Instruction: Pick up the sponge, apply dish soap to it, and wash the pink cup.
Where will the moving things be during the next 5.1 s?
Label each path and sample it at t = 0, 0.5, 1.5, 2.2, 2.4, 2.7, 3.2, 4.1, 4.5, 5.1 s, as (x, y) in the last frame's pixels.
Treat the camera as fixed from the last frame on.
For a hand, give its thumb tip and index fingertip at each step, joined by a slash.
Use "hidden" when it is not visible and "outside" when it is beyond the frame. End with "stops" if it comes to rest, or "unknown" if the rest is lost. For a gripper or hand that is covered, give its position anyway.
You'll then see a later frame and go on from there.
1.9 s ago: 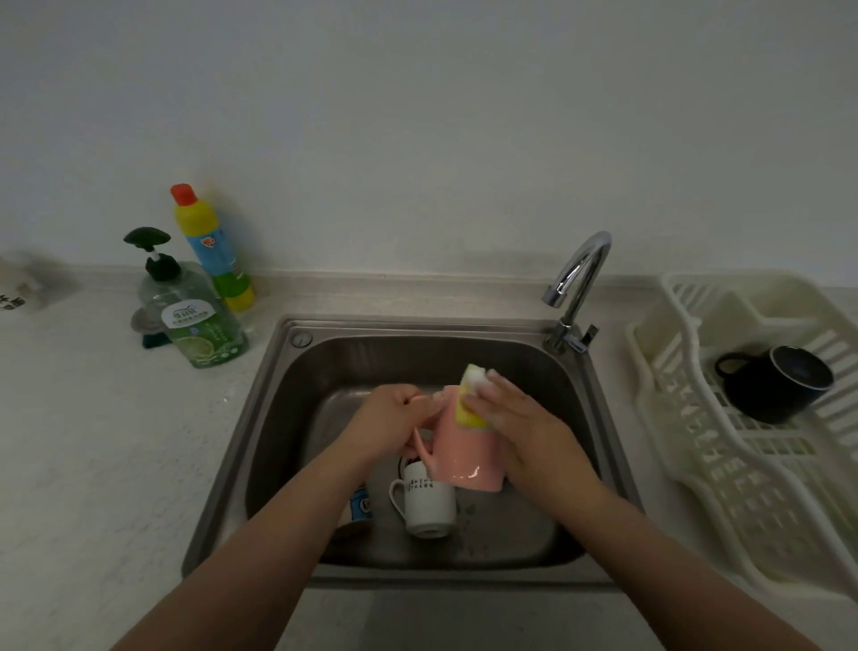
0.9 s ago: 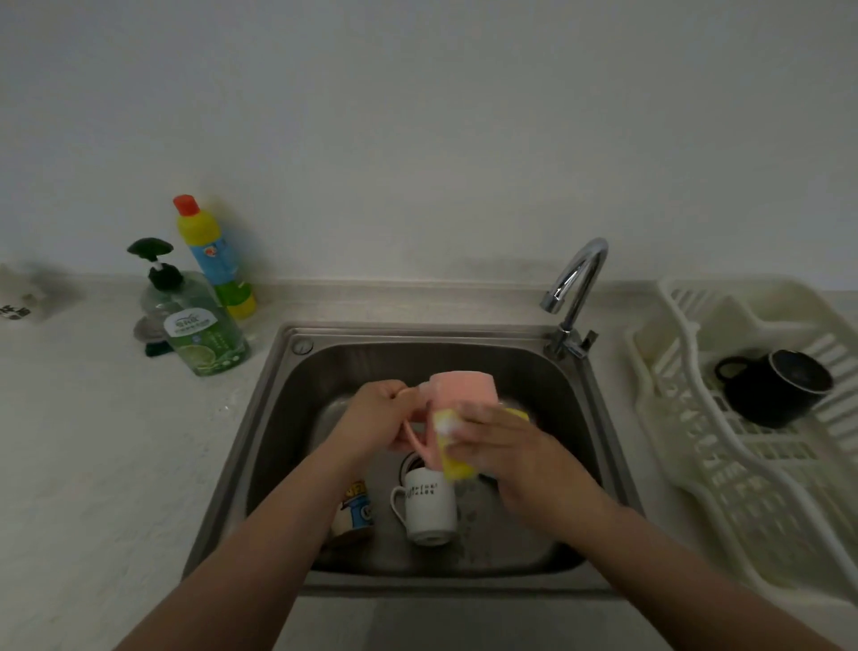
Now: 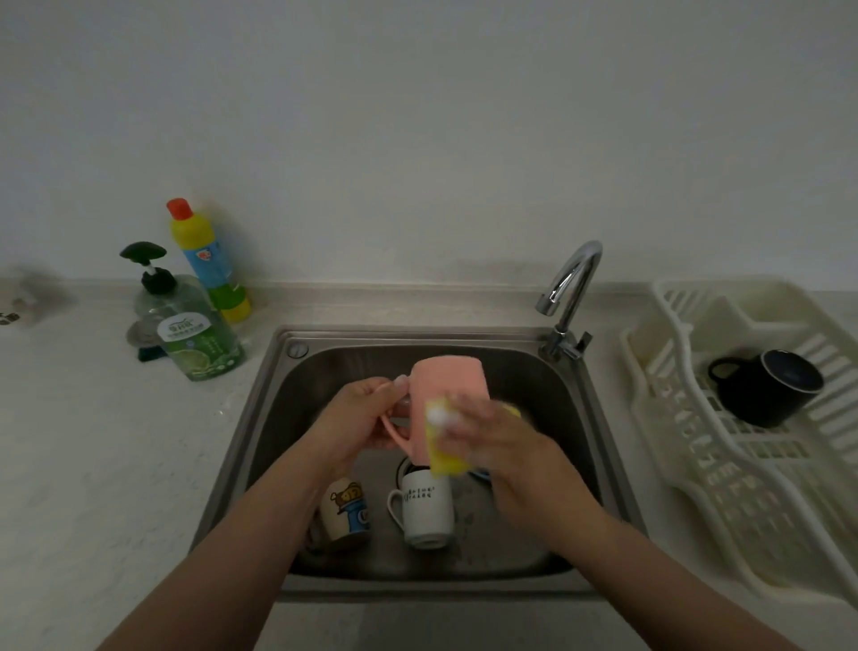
pink cup: (444, 396) (456, 431) (454, 416) (452, 421) (433, 401) (435, 399) (467, 433) (461, 396) (455, 423) (449, 417)
yellow sponge: (448, 435) (450, 424) (462, 463) (481, 398) (478, 433) (477, 437) (540, 462) (500, 371) (456, 370) (456, 370)
left hand: (407, 378)/(411, 405) (430, 392)/(421, 416) (429, 385)/(419, 413) (411, 391)/(422, 410) (395, 380)/(398, 407) (397, 376)/(407, 399) (451, 408)/(451, 401) (413, 387)/(429, 401) (420, 399)/(431, 410) (415, 399)/(428, 405)
right hand: (470, 447)/(438, 433) (471, 470)/(446, 434) (487, 485)/(456, 466) (503, 426)/(480, 382) (505, 456)/(470, 415) (502, 457)/(468, 424) (503, 422)/(497, 425) (508, 401)/(493, 359) (476, 443)/(456, 377) (469, 443)/(448, 371)

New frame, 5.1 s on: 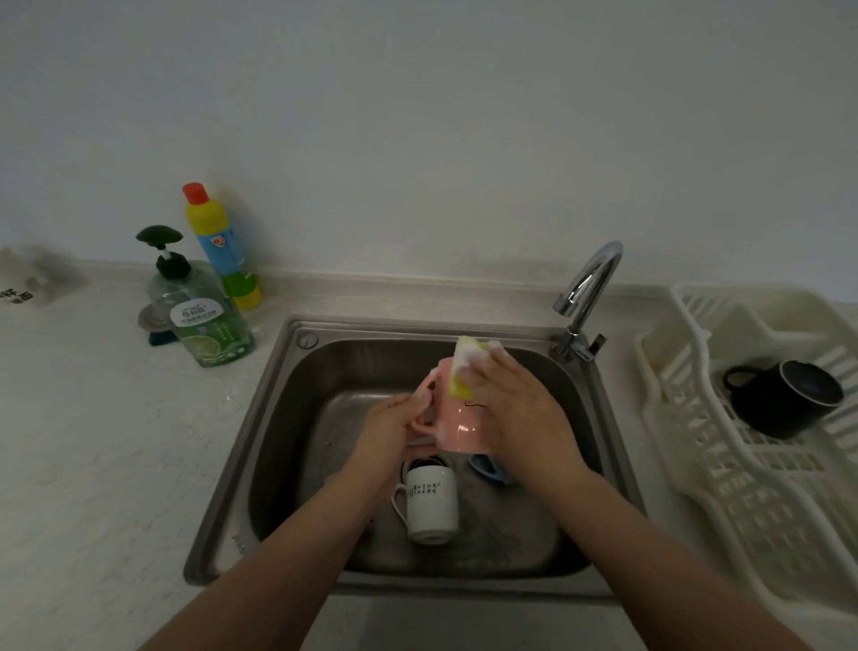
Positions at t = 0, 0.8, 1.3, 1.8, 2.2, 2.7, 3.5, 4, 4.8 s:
pink cup: (461, 415) (442, 410) (437, 388) (446, 425) (444, 401) stops
yellow sponge: (469, 368) (472, 415) (482, 399) (450, 380) (449, 445) (470, 382) (485, 399) (450, 438) (474, 374)
left hand: (427, 395)/(440, 401) (411, 393)/(428, 399) (407, 377)/(432, 377) (421, 382)/(424, 407) (412, 387)/(420, 413) (407, 389)/(417, 396) (410, 391)/(432, 394) (418, 385)/(420, 416) (408, 385)/(422, 395)
right hand: (480, 442)/(462, 369) (493, 453)/(475, 403) (494, 444)/(477, 396) (469, 457)/(442, 389) (470, 520)/(429, 460) (482, 435)/(472, 375) (501, 432)/(487, 391) (469, 509)/(435, 448) (489, 415)/(475, 369)

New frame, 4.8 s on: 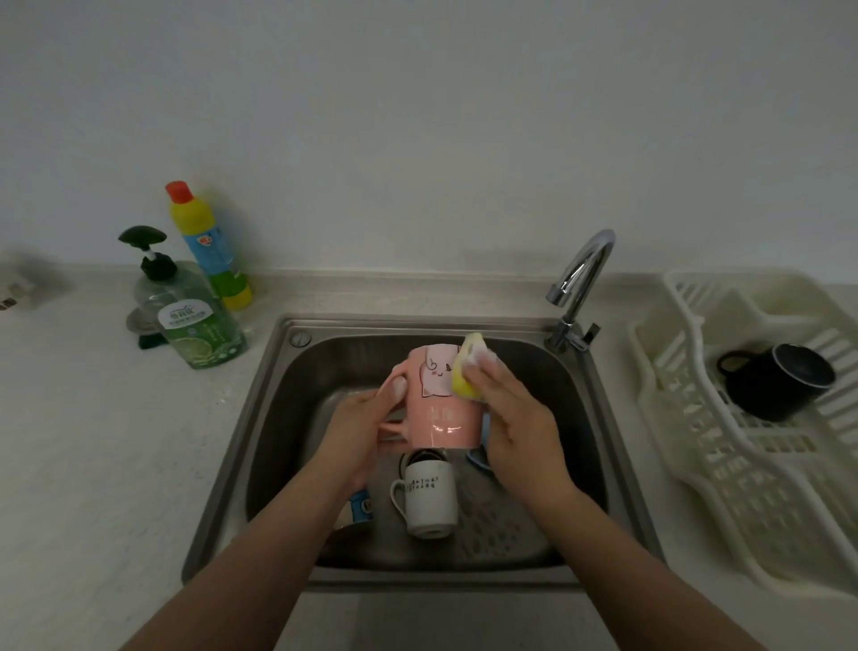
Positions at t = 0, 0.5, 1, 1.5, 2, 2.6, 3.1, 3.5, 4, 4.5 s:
pink cup: (441, 399) (431, 390) (437, 391) (441, 409) (445, 388) (448, 423) (442, 400) (452, 390) (449, 398) (444, 396)
yellow sponge: (468, 369) (480, 398) (452, 406) (453, 369) (491, 390) (460, 382) (464, 430) (501, 369) (466, 422) (454, 402)
left hand: (402, 382)/(416, 391) (396, 384)/(419, 376) (410, 388)/(422, 397) (411, 382)/(417, 396) (410, 381)/(426, 386) (422, 392)/(423, 407) (413, 395)/(418, 399) (419, 386)/(440, 389) (421, 397)/(433, 403) (419, 383)/(420, 401)
right hand: (484, 410)/(468, 363) (489, 429)/(476, 390) (476, 474)/(443, 416) (467, 429)/(450, 368) (495, 423)/(478, 385) (472, 469)/(452, 400) (482, 466)/(455, 421) (514, 398)/(499, 360) (485, 452)/(460, 412) (464, 463)/(439, 408)

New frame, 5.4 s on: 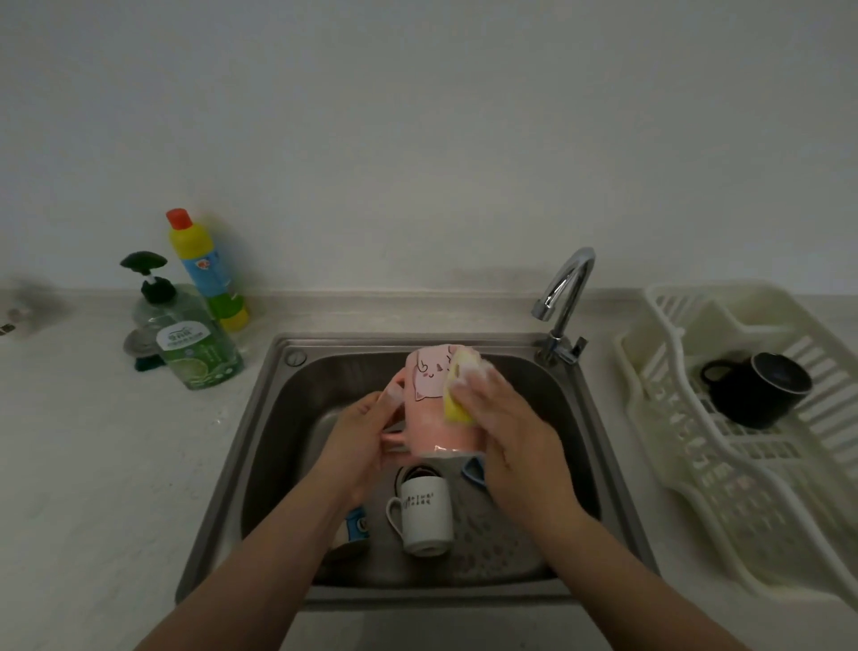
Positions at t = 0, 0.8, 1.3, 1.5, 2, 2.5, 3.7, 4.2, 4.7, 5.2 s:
pink cup: (438, 404) (443, 412) (429, 392) (439, 392) (437, 399) (440, 390) (429, 400) (447, 404) (452, 416) (446, 421)
yellow sponge: (463, 385) (459, 381) (484, 426) (476, 359) (449, 398) (462, 419) (443, 405) (488, 371) (490, 432) (459, 396)
left hand: (404, 389)/(422, 404) (407, 392)/(418, 408) (398, 392)/(414, 380) (413, 393)/(425, 379) (423, 403)/(425, 409) (412, 403)/(416, 397) (412, 410)/(411, 410) (417, 413)/(421, 405) (424, 426)/(428, 412) (426, 444)/(426, 435)
right hand: (481, 431)/(456, 379) (479, 457)/(459, 380) (496, 451)/(480, 402) (490, 394)/(474, 353) (474, 440)/(442, 390) (487, 459)/(460, 408) (466, 454)/(434, 413) (499, 405)/(488, 361) (509, 465)/(487, 423) (479, 409)/(449, 391)

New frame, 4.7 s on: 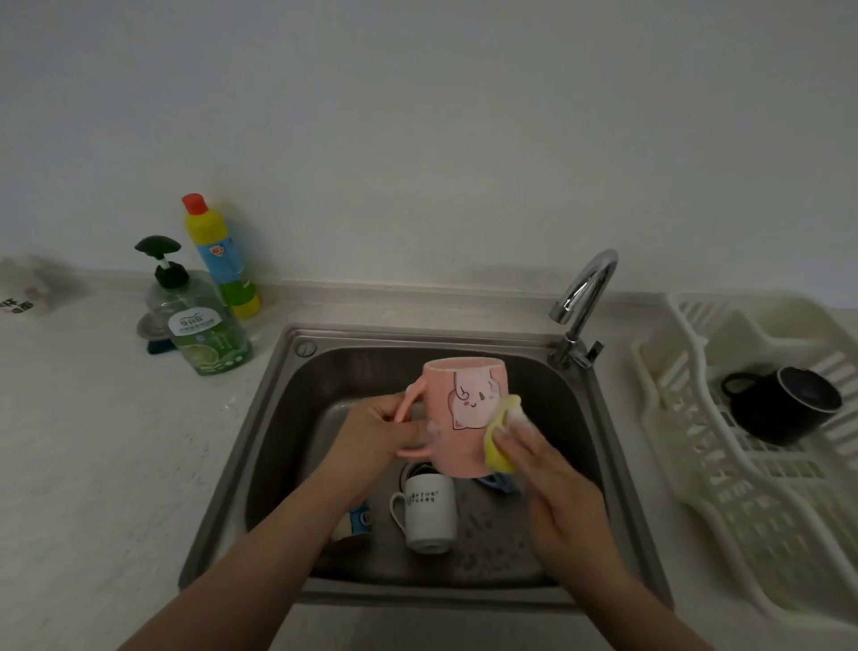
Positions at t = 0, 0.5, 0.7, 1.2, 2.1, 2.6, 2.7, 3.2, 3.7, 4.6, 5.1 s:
yellow sponge: (501, 435) (472, 396) (472, 375) (487, 406) (482, 411) (464, 381) (479, 410) (467, 378) (509, 391) stops
left hand: (434, 424)/(438, 411) (435, 443)/(435, 433) (433, 446)/(438, 435) (428, 431)/(427, 422) (432, 441)/(433, 427) (429, 438)/(437, 418) (424, 437)/(433, 415) (437, 434)/(439, 411) (433, 434)/(439, 431) (434, 433)/(440, 428) (431, 426)/(435, 417)
right hand: (520, 470)/(499, 425) (492, 411)/(461, 390) (488, 401)/(462, 373) (514, 421)/(481, 398) (513, 428)/(474, 408) (483, 406)/(453, 384) (508, 426)/(472, 408) (489, 405)/(456, 376) (533, 404)/(497, 381) (532, 414)/(495, 383) (532, 403)/(493, 375)

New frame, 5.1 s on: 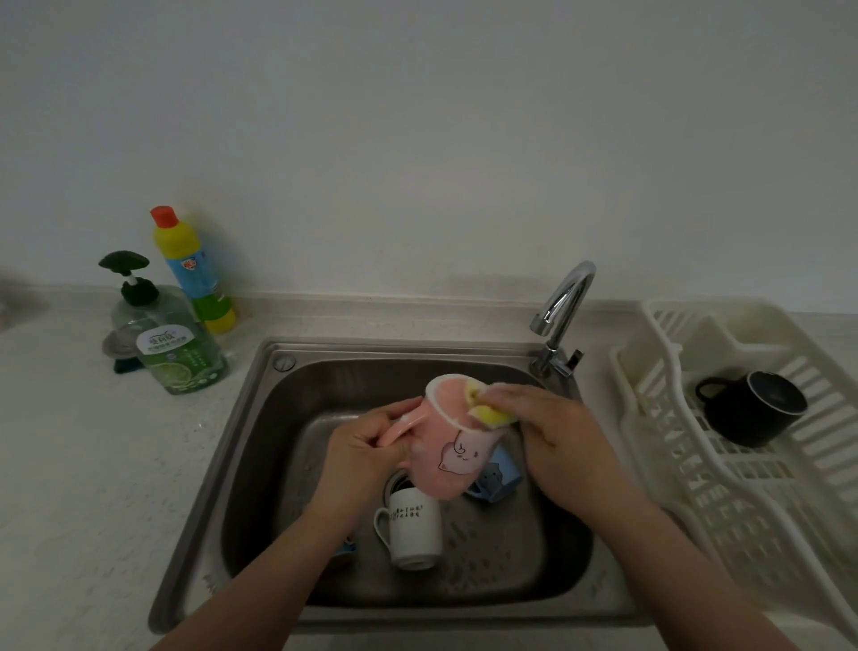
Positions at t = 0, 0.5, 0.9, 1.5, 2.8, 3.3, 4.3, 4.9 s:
pink cup: (450, 438) (455, 421) (455, 427) (437, 427) (443, 424) (440, 431) stops
yellow sponge: (488, 407) (503, 453) (506, 412) (469, 405) (455, 384) (461, 426) (460, 396) (462, 399)
left hand: (414, 444)/(418, 435) (421, 438)/(428, 397) (443, 465)/(441, 457) (421, 464)/(424, 460) (417, 453)/(426, 452) (414, 461)/(422, 460) (409, 459)/(418, 457) (404, 456)/(411, 457)
right hand: (515, 419)/(476, 392) (516, 426)/(482, 396) (513, 409)/(480, 391) (502, 484)/(460, 425) (471, 414)/(451, 389) (486, 468)/(456, 423) (476, 428)/(452, 399) (478, 424)/(454, 400)

